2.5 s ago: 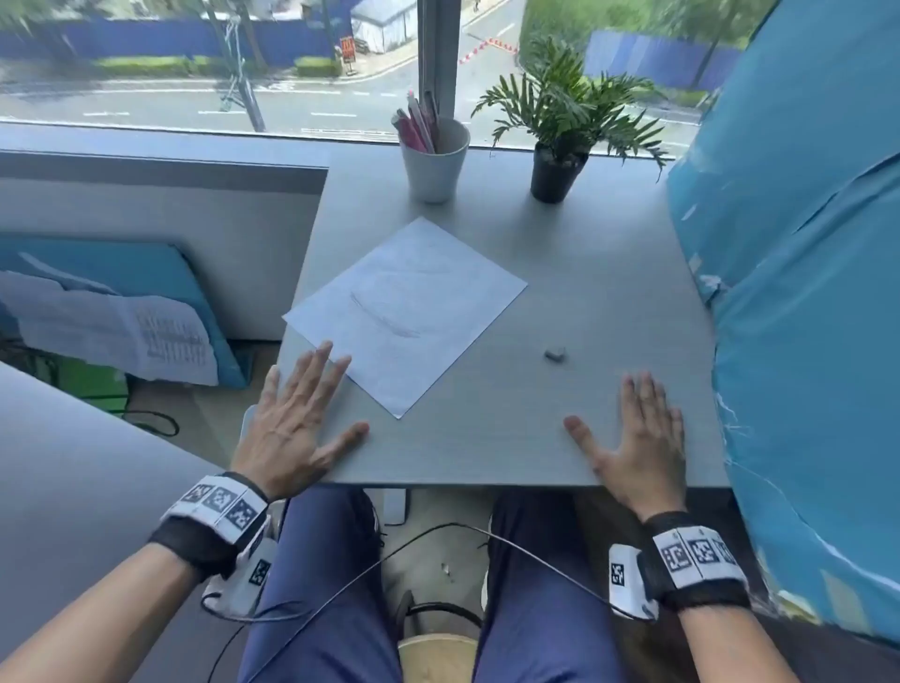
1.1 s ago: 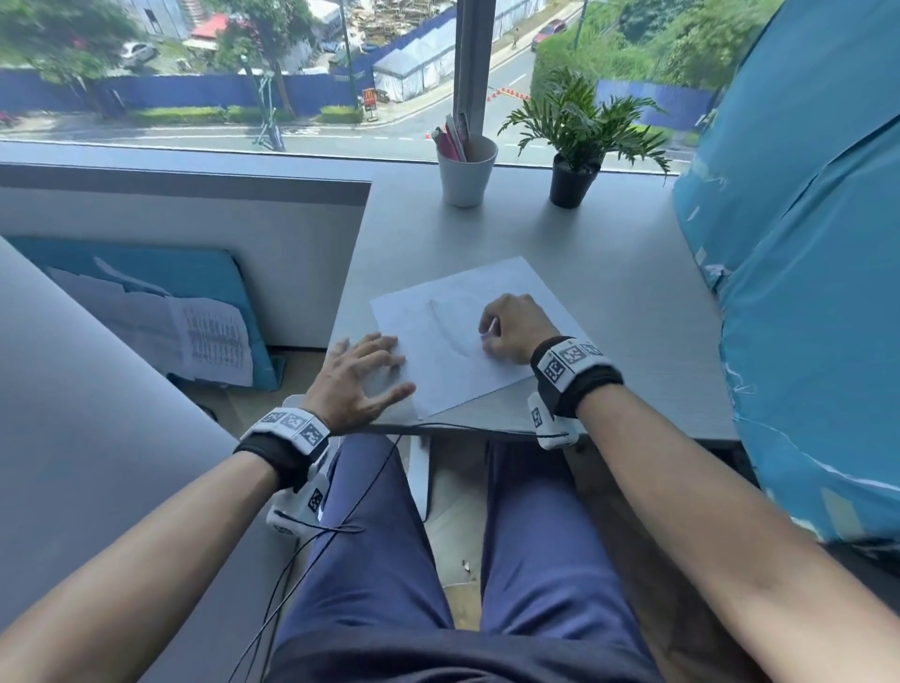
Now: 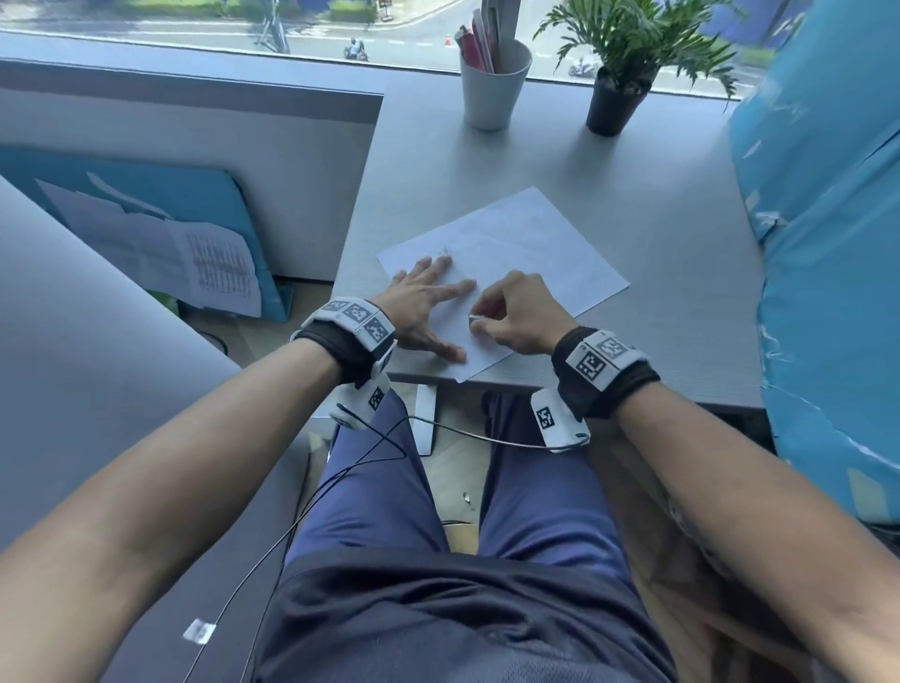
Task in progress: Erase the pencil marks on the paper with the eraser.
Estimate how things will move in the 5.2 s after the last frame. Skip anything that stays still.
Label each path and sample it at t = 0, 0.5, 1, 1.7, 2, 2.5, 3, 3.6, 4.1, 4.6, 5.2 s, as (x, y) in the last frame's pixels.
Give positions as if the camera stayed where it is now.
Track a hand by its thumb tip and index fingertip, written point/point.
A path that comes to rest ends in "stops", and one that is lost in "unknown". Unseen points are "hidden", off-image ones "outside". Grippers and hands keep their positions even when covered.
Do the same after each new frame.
white paper sheet with pencil marks: (499, 279) (499, 279) (499, 278) (446, 272) (435, 295) stops
small eraser: (472, 320) (471, 314) (470, 312) (507, 286) (505, 266) (485, 286) (475, 307) (471, 315) (517, 268) (482, 315) (480, 324)
left hand: (464, 357)/(473, 278) (468, 359)/(473, 278) (470, 359)/(474, 277) (466, 326)/(452, 301) (466, 353)/(481, 275) (463, 354)/(485, 271) (463, 355)/(491, 270) (459, 361)/(494, 270) (457, 360)/(494, 268) (452, 374)/(493, 271) (451, 375)/(493, 271)
right hand: (478, 319)/(478, 319) (474, 314)/(475, 314) (475, 312)/(479, 317) (506, 289)/(506, 288) (504, 271)/(504, 270) (487, 290)/(489, 286) (482, 312)/(480, 308) (478, 319)/(479, 316) (512, 275)/(517, 272) (488, 321)/(491, 323) (486, 332)/(489, 331)

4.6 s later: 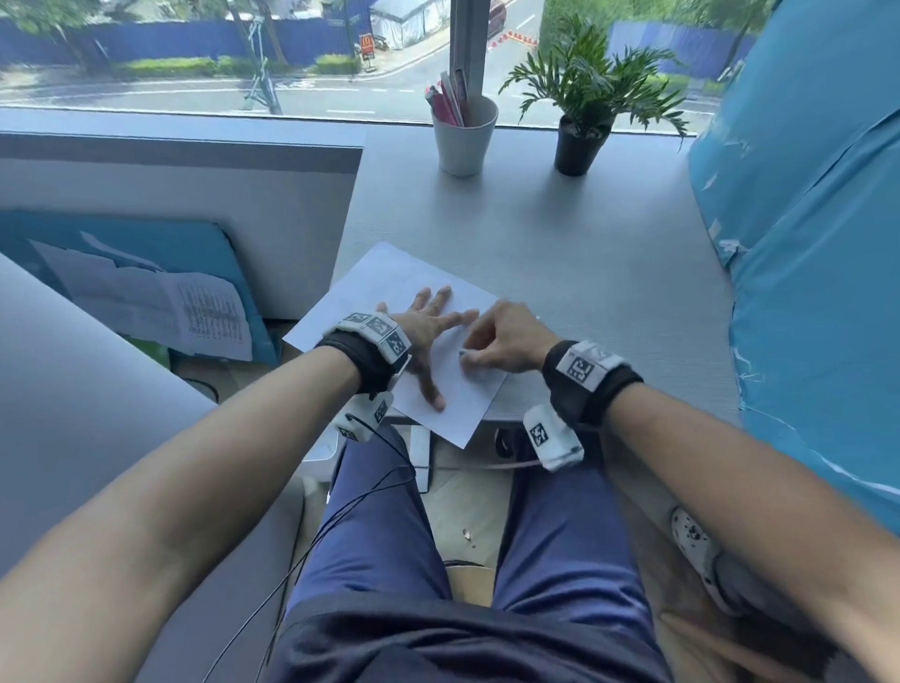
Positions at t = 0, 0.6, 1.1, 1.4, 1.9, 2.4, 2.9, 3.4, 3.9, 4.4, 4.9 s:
white paper sheet with pencil marks: (418, 337) (415, 337) (414, 335) (413, 336) (414, 336) (415, 337) (416, 337) (416, 338) (427, 322) (426, 314) (426, 312)
small eraser: (464, 353) (462, 362) (481, 321) (476, 319) (460, 333) (436, 381) (471, 319) (456, 334) (501, 317) (487, 327) (456, 371)
left hand: (437, 413)/(472, 310) (437, 414)/(473, 310) (436, 414)/(471, 312) (434, 417)/(471, 312) (433, 416)/(467, 309) (431, 421)/(467, 309) (428, 423)/(467, 311) (427, 421)/(465, 309) (438, 400)/(470, 299) (473, 406)/(464, 318) (474, 410)/(462, 308)
right hand: (470, 360)/(473, 361) (468, 370)/(472, 368) (482, 325)/(485, 324) (476, 325)/(481, 325) (462, 338)/(464, 340) (444, 384)/(451, 387) (469, 325)/(474, 325) (458, 338)/(459, 341) (503, 325)/(504, 319) (485, 329)/(488, 329) (462, 372)/(471, 378)

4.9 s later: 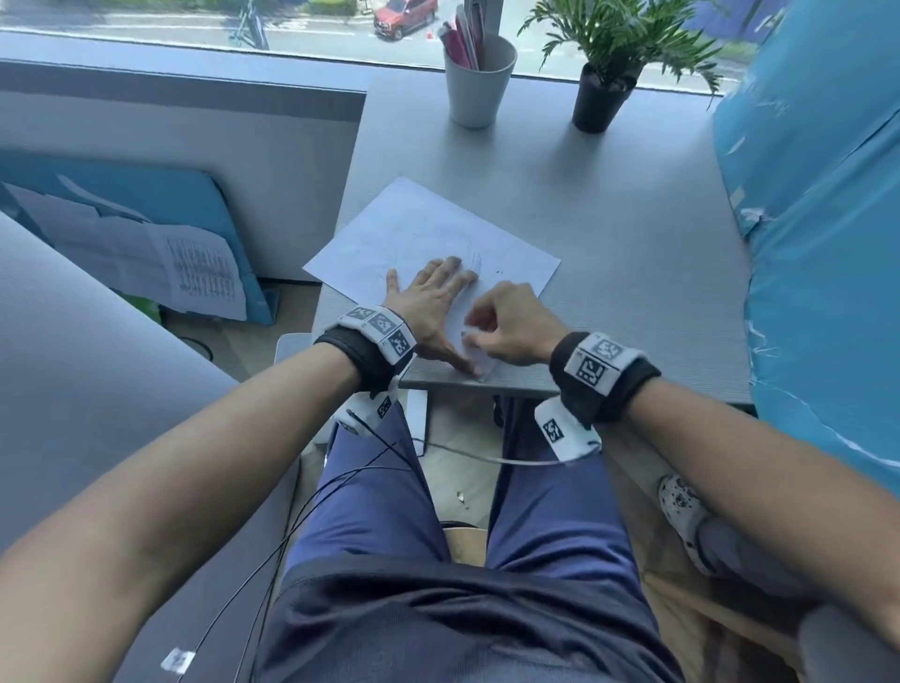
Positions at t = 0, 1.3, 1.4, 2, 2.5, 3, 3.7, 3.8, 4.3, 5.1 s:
small eraser: (465, 335) (475, 300) (454, 339) (464, 323) (472, 285) (516, 272) (513, 273) (514, 273) (494, 305) (482, 242)
left hand: (482, 376)/(472, 271) (480, 377)/(475, 271) (479, 377)/(474, 270) (481, 377)/(475, 270) (479, 378)/(470, 273) (481, 368)/(477, 275) (472, 356)/(491, 308) (483, 373)/(503, 331) (490, 321)/(476, 251) (478, 333)/(470, 242)
right hand: (472, 337)/(481, 343) (475, 307)/(481, 310) (462, 347)/(470, 352) (469, 330)/(478, 336) (470, 289)/(478, 292) (512, 278)/(522, 280) (510, 278)/(517, 276) (511, 279)/(518, 277) (496, 311)/(498, 304) (482, 248)/(487, 247)

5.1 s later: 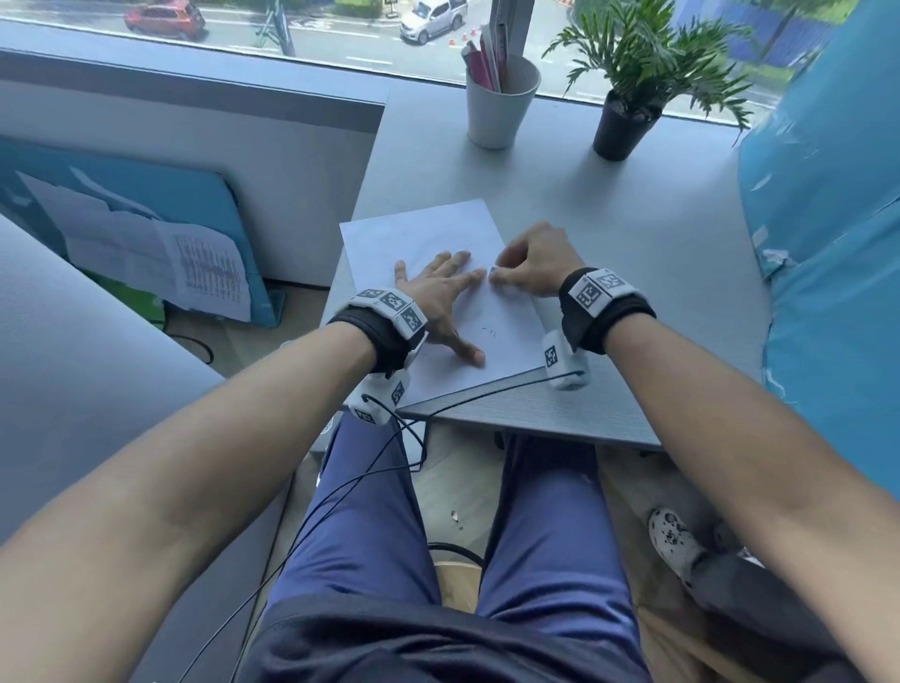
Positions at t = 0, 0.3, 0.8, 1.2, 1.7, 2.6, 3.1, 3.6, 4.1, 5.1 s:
small eraser: (494, 270) (493, 274) (486, 286) (490, 267) (474, 322) (488, 270) (467, 323) (480, 310) (496, 267) (471, 311)
left hand: (483, 365)/(481, 269) (483, 367)/(481, 267) (482, 365)/(483, 268) (482, 366)/(484, 268) (482, 365)/(481, 267) (483, 366)/(479, 263) (481, 366)/(476, 263) (483, 365)/(477, 262) (480, 365)/(478, 262) (467, 373)/(464, 274)
right hand: (493, 277)/(498, 276) (492, 281)/(496, 281) (487, 294)/(489, 292) (489, 273)/(494, 270) (477, 325)/(481, 324) (488, 273)/(493, 273) (471, 329)/(480, 329) (486, 317)/(489, 314) (493, 273)/(498, 272) (472, 317)/(476, 309)

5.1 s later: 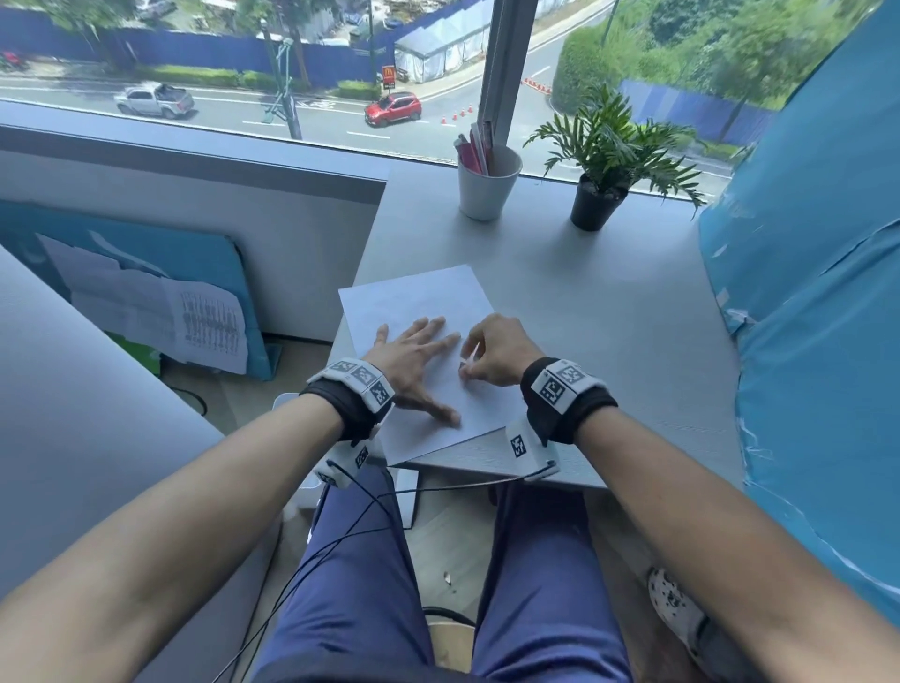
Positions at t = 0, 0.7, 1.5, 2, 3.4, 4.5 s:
small eraser: (464, 365) (462, 366) (453, 380) (459, 353) (451, 383) (512, 366)
left hand: (461, 423)/(457, 331) (456, 431)/(456, 330) (456, 434)/(456, 331) (458, 432)/(456, 329) (462, 429)/(455, 326) (488, 455)/(520, 417)
right hand: (465, 371)/(468, 363) (465, 373)/(467, 368) (458, 384)/(458, 380) (460, 359)/(462, 356) (455, 389)/(461, 386) (511, 375)/(512, 370)

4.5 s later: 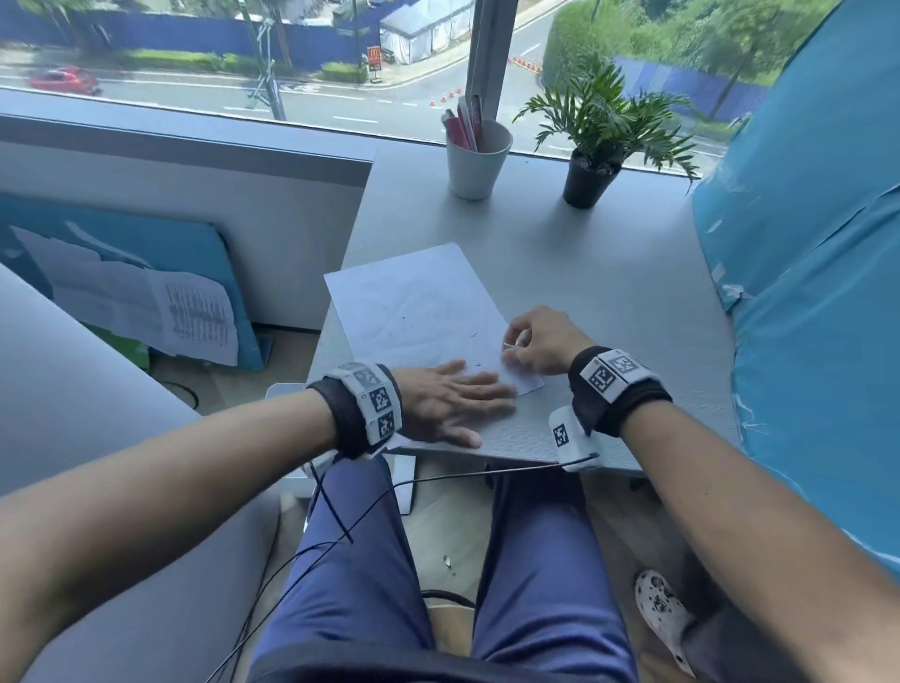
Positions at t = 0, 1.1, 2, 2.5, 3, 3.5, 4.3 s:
white paper sheet with pencil marks: (427, 338) (439, 345) (446, 347) (444, 344) stops
small eraser: (506, 348) (513, 326) (499, 332) (488, 350) (496, 333) (486, 351) (471, 380)
left hand: (484, 438)/(515, 399) (464, 397)/(461, 309) (477, 396)/(481, 310) (467, 409)/(485, 321) (462, 421)/(485, 320) stops
right hand: (506, 356)/(506, 352) (511, 331)/(513, 329) (501, 335)/(504, 334) (488, 354)/(492, 354) (496, 337)/(501, 340) (487, 358)/(491, 358) (477, 384)/(487, 384)

